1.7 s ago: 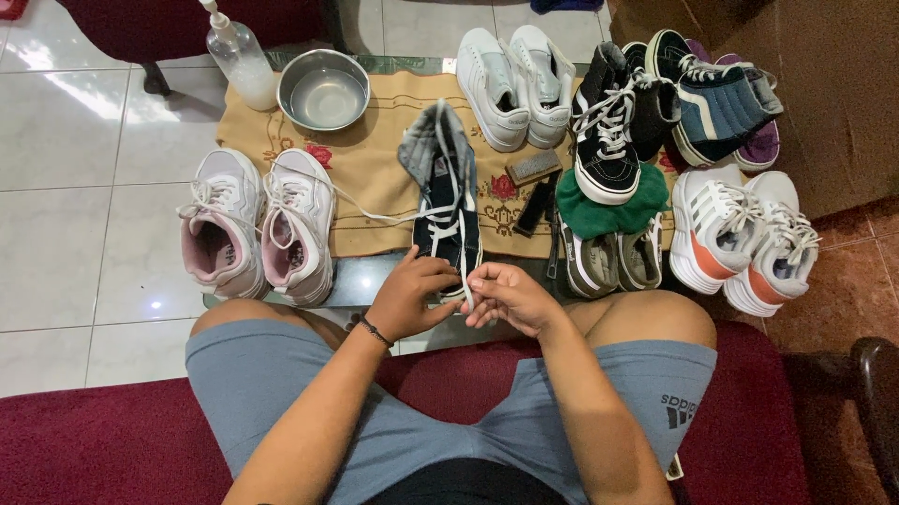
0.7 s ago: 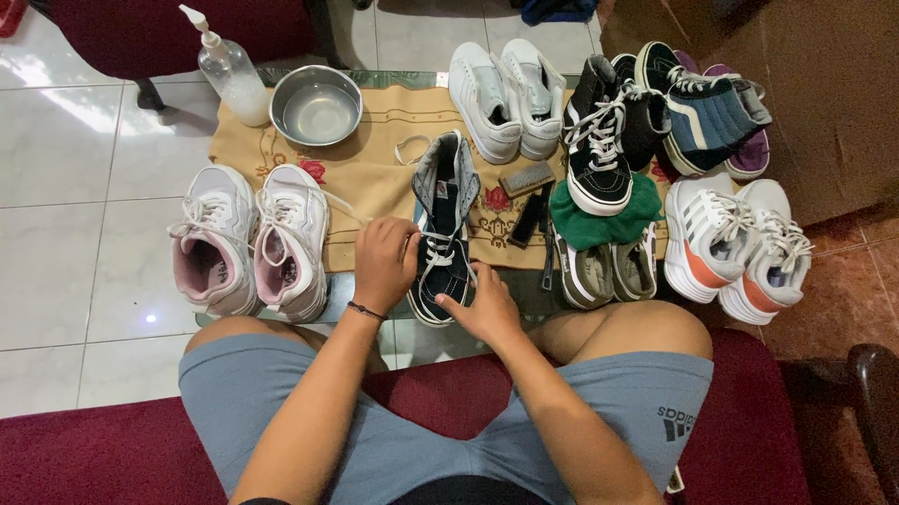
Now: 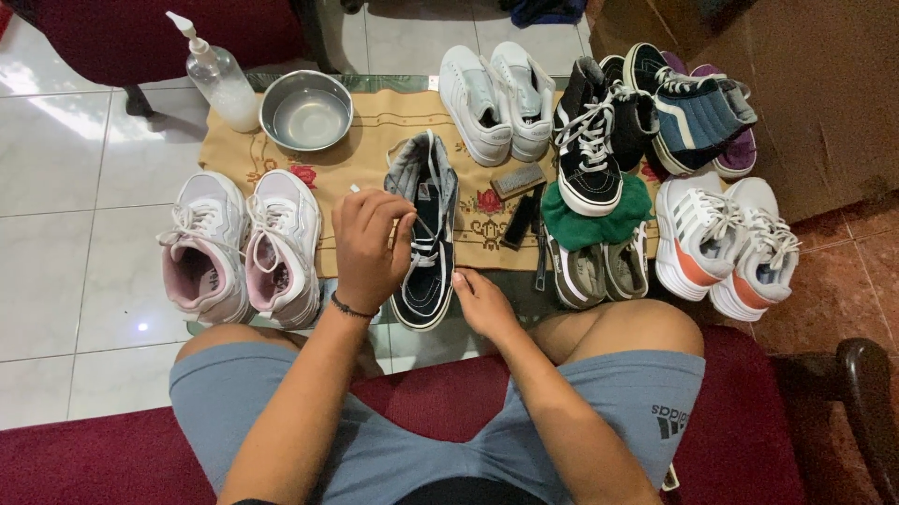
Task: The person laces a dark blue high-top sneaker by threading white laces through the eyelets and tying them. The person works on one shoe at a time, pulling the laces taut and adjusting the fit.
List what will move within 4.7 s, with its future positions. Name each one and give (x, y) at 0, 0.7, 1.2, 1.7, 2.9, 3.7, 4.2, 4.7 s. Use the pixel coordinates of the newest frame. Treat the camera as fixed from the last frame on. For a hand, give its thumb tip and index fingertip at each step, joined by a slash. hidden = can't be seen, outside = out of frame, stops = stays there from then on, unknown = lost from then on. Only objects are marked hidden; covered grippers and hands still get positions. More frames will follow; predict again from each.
dark blue high-top sneaker: (424, 234) (426, 237) (424, 248) stops
white shoelace: (421, 241) (411, 246) (395, 242) (425, 262) (432, 263) stops
left hand: (412, 212)/(412, 213) (396, 219)/(396, 217) (141, 182)/(159, 176) (396, 247)/(396, 231) (429, 250)/(427, 248) (428, 266)/(433, 255) (431, 269)/(431, 267) (428, 270)/(419, 273)
right hand: (453, 275)/(457, 273) (442, 294)/(451, 280) (452, 300)/(464, 293) (456, 300)/(467, 288) stops

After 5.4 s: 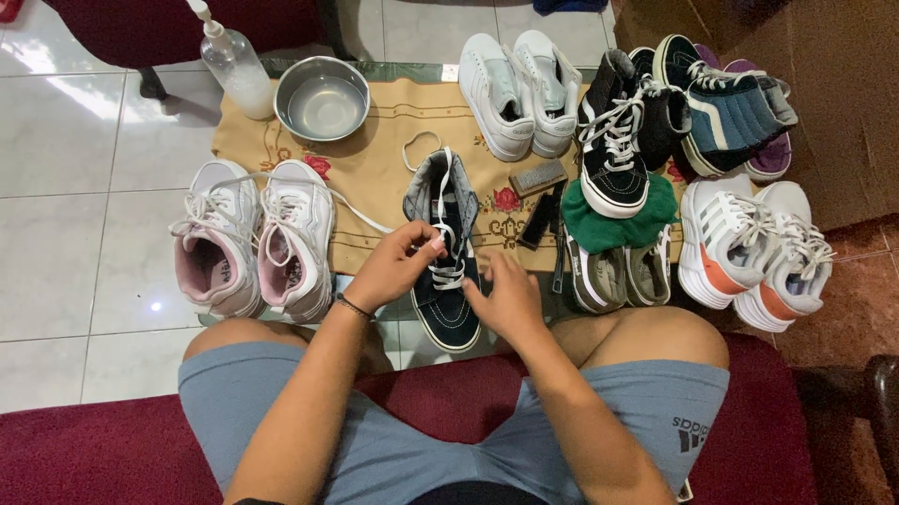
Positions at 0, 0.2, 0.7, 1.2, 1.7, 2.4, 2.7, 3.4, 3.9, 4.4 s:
white shoelace: (442, 252) (443, 241) (437, 219) (428, 226) (440, 247) (445, 253) stops
left hand: (442, 238)/(444, 242) (447, 242)/(450, 236) (440, 233)/(439, 220) (455, 255)/(458, 259) (453, 246)/(468, 237) (350, 206)/(350, 225) (303, 203)/(292, 244) (434, 280)/(424, 264) (427, 254)/(424, 257) (418, 244)/(409, 243)
right hand: (470, 283)/(482, 252) (457, 253)/(457, 228) (454, 215)/(453, 231) (413, 206)/(413, 192) (461, 219)/(450, 205) (558, 220)/(566, 208) (614, 209)/(626, 202) (638, 193)/(653, 182) stops

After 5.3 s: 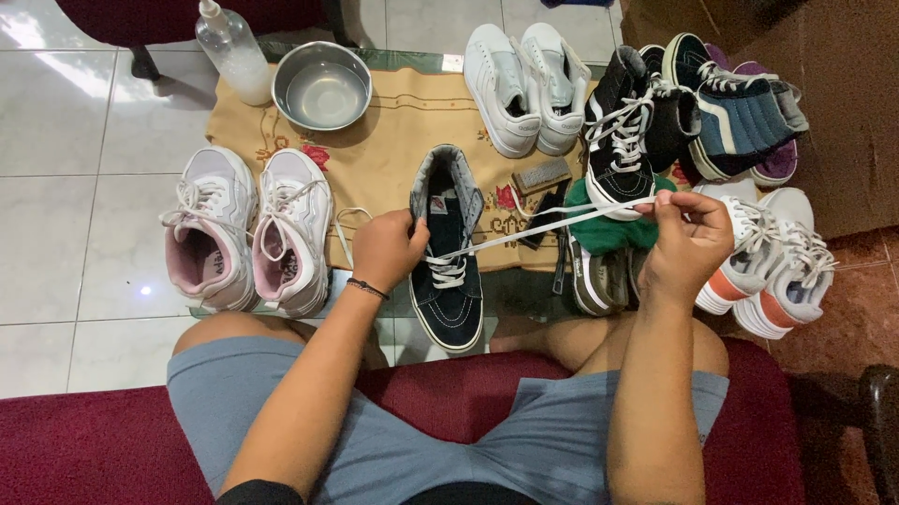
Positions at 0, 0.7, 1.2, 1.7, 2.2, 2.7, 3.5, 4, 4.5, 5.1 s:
white shoelace: (454, 255) (462, 252) (468, 252) (463, 260) (456, 269) (449, 274) (447, 273) stops
left hand: (421, 221)/(407, 238) (419, 228)/(399, 239) (441, 273)/(443, 253) (427, 265)/(435, 264) (441, 273)/(437, 273) (438, 272)/(434, 274) (433, 274)/(430, 277) (428, 257)/(426, 257) (431, 261)/(425, 259) (406, 265)/(397, 268)
right hand: (661, 192)/(678, 199) (689, 193)/(700, 207) (684, 191)/(697, 202) (689, 193)/(701, 203) (605, 200)/(631, 183) (452, 306)/(446, 285) (456, 277)/(450, 255) (456, 266)/(452, 262) (481, 256)/(475, 249) (487, 261)/(491, 258)

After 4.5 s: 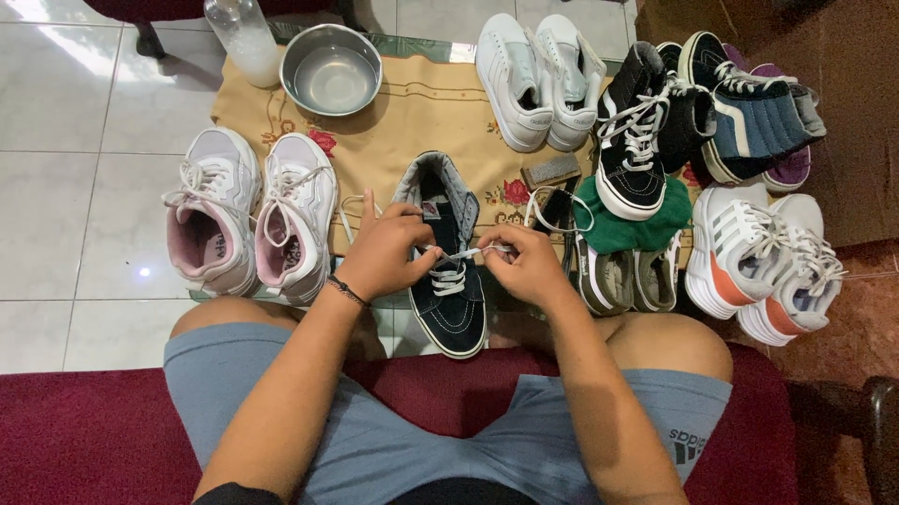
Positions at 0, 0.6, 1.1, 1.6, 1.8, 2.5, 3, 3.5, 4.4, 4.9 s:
left hand: (436, 254)/(429, 252) (410, 257)/(401, 260) (445, 270)/(444, 269) (440, 261)/(435, 268) (435, 254)/(422, 264) (447, 246)/(446, 240) (464, 267)/(473, 243) (398, 246)/(376, 249) (356, 220)/(333, 201) (410, 270)/(417, 258)
right hand: (487, 252)/(481, 244) (493, 257)/(497, 255) (449, 271)/(453, 262) (448, 282)/(454, 279) (454, 282)/(457, 282) (510, 222)/(504, 214) (482, 250)/(465, 245) (525, 222)/(513, 218) (570, 198)/(567, 197) (575, 197)/(572, 197)

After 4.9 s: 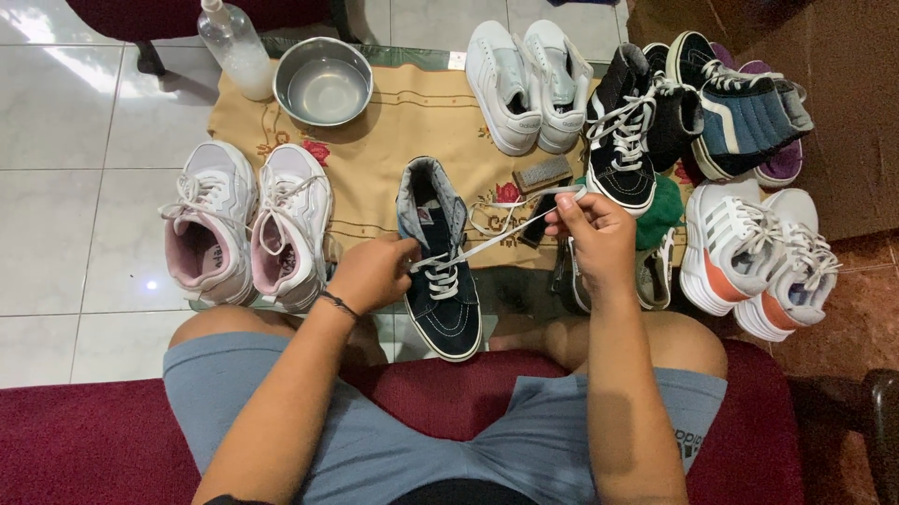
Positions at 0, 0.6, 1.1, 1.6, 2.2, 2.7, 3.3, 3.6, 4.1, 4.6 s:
left hand: (404, 273)/(411, 261) (432, 280)/(420, 269) (428, 266)/(424, 268) (424, 264)/(420, 265) (424, 261)/(420, 261) (422, 260)/(417, 259) (419, 264)/(414, 264) (420, 265)/(414, 265) (405, 270)/(397, 269) (390, 273)/(383, 273)
right hand: (563, 197)/(560, 197) (565, 195)/(562, 193) (567, 196)/(565, 195) (582, 191)/(578, 185) (581, 191)/(577, 184) (581, 191)/(578, 184) (583, 191)/(578, 185) (583, 190)/(579, 185) (590, 190)/(586, 185) (803, 202)/(790, 195)

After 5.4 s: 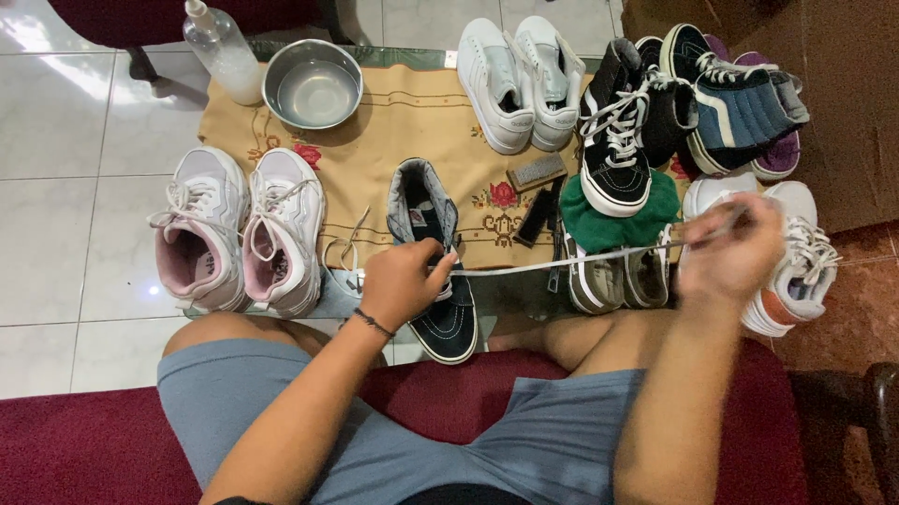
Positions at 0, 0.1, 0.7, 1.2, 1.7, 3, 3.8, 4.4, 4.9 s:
white shoelace: (464, 274) (459, 274) (443, 279) (442, 279) (442, 282) (438, 282) stops
left hand: (451, 257)/(435, 258) (453, 256)/(436, 258) (426, 255)/(423, 264) (430, 257)/(428, 264) (425, 256)/(425, 265) (423, 256)/(424, 263) (423, 267)/(428, 264) stops
right hand: (742, 203)/(737, 204) (647, 201)/(635, 212) (456, 276)/(478, 289) (457, 251)/(454, 247) (467, 265)/(458, 258) (480, 249)/(473, 239) (456, 263)/(454, 264) (450, 267)/(450, 266) (445, 268)/(442, 269)

